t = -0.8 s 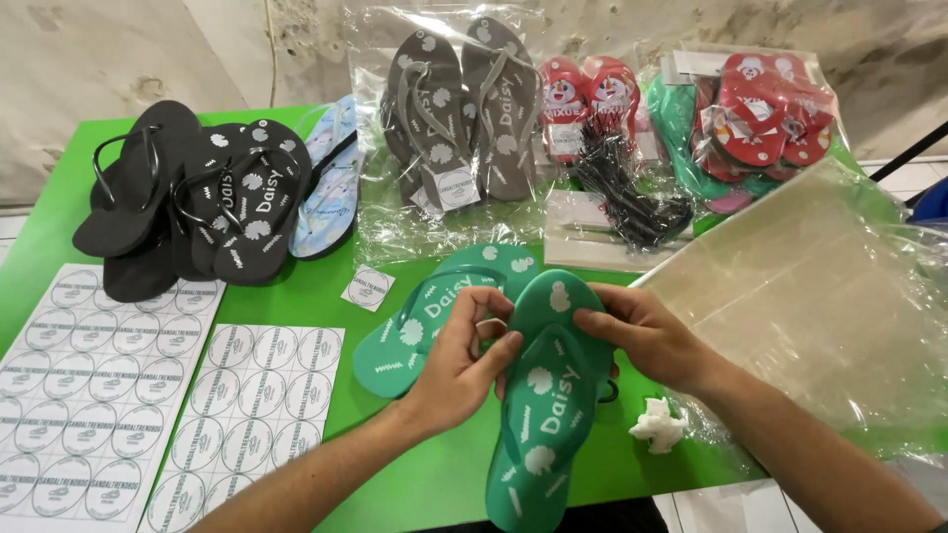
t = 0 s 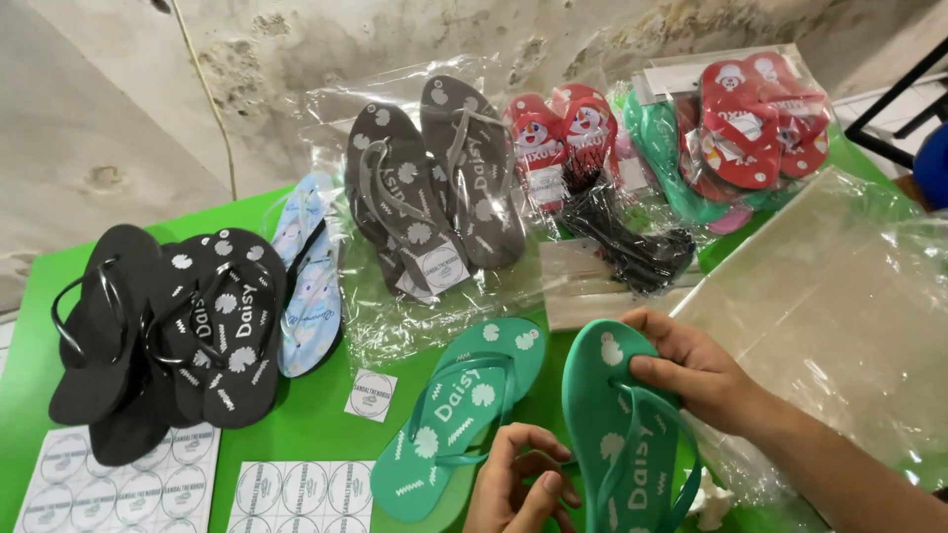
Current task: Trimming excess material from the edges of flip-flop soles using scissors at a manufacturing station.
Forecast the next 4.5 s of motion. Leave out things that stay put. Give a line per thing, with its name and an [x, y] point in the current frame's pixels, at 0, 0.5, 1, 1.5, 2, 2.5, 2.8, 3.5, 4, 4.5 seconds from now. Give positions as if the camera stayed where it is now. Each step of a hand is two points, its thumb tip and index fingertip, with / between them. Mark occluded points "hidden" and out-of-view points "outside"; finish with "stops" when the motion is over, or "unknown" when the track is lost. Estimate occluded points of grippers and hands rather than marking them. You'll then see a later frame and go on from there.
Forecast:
green Daisy flip-flop: [625, 434] [579, 427] [555, 453] [545, 437] [538, 432] [538, 420] [543, 428] [559, 433] [555, 439] [552, 443]
green Daisy flip-flop: [456, 415] [466, 414] [467, 401] [473, 392] [469, 400] [455, 408] [459, 401] [465, 431] stops
left hand: [560, 465]/[557, 452] [486, 479]/[481, 471] [498, 469]/[482, 456] [488, 442]/[469, 465] [484, 452]/[478, 481] [522, 499]/[508, 462] [486, 456]/[479, 455] [452, 414]/[444, 400] stops
right hand: [636, 364]/[612, 338] [628, 378]/[604, 330] [597, 436]/[584, 372] [585, 445]/[573, 386] [579, 454]/[568, 389] [580, 435]/[568, 389] [587, 437]/[580, 385] [604, 441]/[582, 392] [602, 434]/[589, 376] [684, 378]/[657, 343]

